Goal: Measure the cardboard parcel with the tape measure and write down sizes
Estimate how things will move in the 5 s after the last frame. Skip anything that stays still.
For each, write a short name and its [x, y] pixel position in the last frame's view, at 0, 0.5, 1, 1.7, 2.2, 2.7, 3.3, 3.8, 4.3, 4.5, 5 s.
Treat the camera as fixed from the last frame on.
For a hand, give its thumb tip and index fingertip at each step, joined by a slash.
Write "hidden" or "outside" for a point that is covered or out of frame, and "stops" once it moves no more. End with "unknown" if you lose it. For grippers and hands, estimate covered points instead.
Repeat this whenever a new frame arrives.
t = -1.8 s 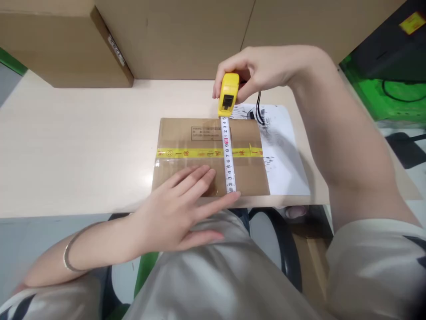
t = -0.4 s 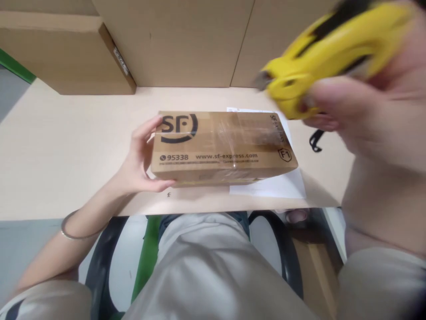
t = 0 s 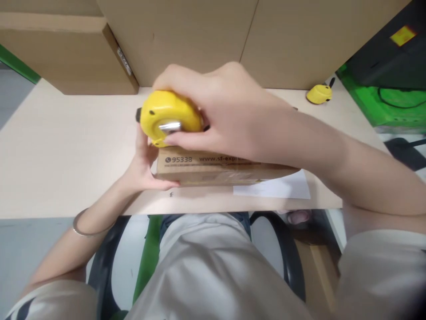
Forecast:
small taped cardboard parcel: [225, 160] [227, 146] [226, 152] [212, 164] [209, 159] stops
yellow tape measure with metal clip: [170, 118] [202, 115] [232, 111] [202, 148] stops
black pen: hidden hidden hidden hidden hidden [295, 137] [294, 145] [295, 145] [296, 145] [296, 144] [300, 146]
left hand: [179, 189]/[142, 127] [177, 196]/[167, 134] [180, 189]/[148, 120] [171, 136]/[175, 134] [171, 134]/[180, 131] [168, 137]/[182, 135] [167, 138]/[183, 142] [169, 136]/[182, 141] [170, 137]/[184, 139] [167, 137]/[181, 140] [165, 138]/[178, 137]

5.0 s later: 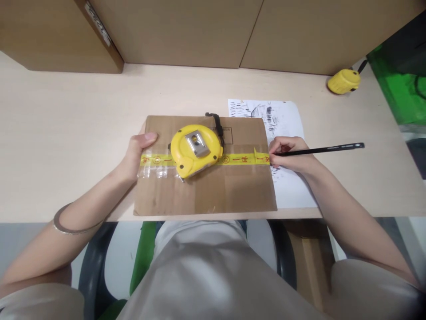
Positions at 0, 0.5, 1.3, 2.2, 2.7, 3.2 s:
yellow tape measure with metal clip: [196, 149] [196, 149] [196, 149] [167, 133] [253, 143] [310, 141]
black pen: [316, 150] [314, 148] [272, 136] hidden hidden hidden
left hand: [152, 135]/[172, 131] [154, 136]/[172, 130] [160, 133]/[167, 116] [126, 114]/[170, 122] [162, 151]/[171, 129] [161, 153]/[170, 128]
right hand: [258, 160]/[272, 158] [258, 160]/[273, 157] [258, 147]/[282, 158] [167, 169]/[152, 117] [239, 166]/[235, 125] [276, 161]/[285, 122]

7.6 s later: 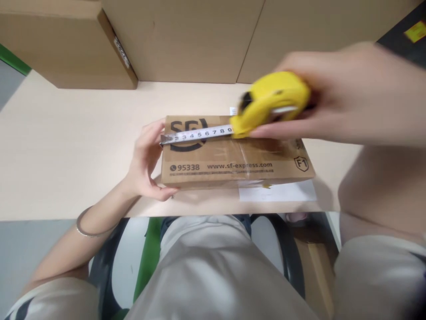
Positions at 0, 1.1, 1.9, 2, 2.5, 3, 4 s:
small taped cardboard parcel: [234, 151] [207, 149] [192, 151] [192, 151] [196, 154] stops
black pen: hidden [263, 152] [262, 126] [283, 129] [285, 139] [284, 138] [285, 135]
left hand: [173, 202]/[156, 128] [161, 117]/[177, 123] [141, 117]/[160, 126] [145, 118]/[163, 125] [155, 121]/[172, 115] [154, 124]/[169, 114] [158, 123]/[177, 118]

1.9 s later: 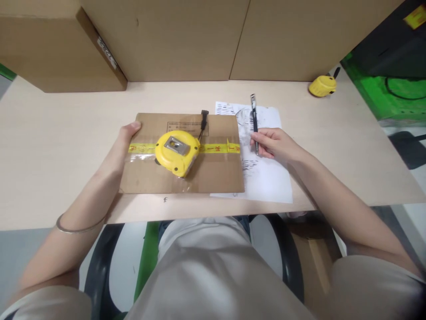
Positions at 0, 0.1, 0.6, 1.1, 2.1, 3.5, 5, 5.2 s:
small taped cardboard parcel: [184, 153] [184, 153] [187, 156] [187, 159] [189, 159] [189, 159] [202, 167] [203, 166]
yellow tape measure with metal clip: [177, 152] [177, 152] [177, 152] [177, 152] [177, 152] [177, 152] [142, 140] [162, 148]
black pen: [255, 124] [276, 126] [279, 137] [277, 136] [278, 133] [282, 131] [201, 125] [201, 125]
left hand: [128, 120]/[150, 128] [133, 120]/[154, 127] [142, 124]/[162, 116] [140, 127]/[158, 116] [144, 126]/[166, 120] [144, 127]/[164, 120] [153, 141]/[163, 134] [141, 132]/[163, 135]
right hand: [246, 136]/[251, 146] [240, 143]/[250, 145] [237, 153]/[248, 150] [235, 154]/[249, 151] [236, 151]/[249, 150] [237, 150]/[251, 148] [119, 164]/[119, 130] [150, 166]/[132, 140]

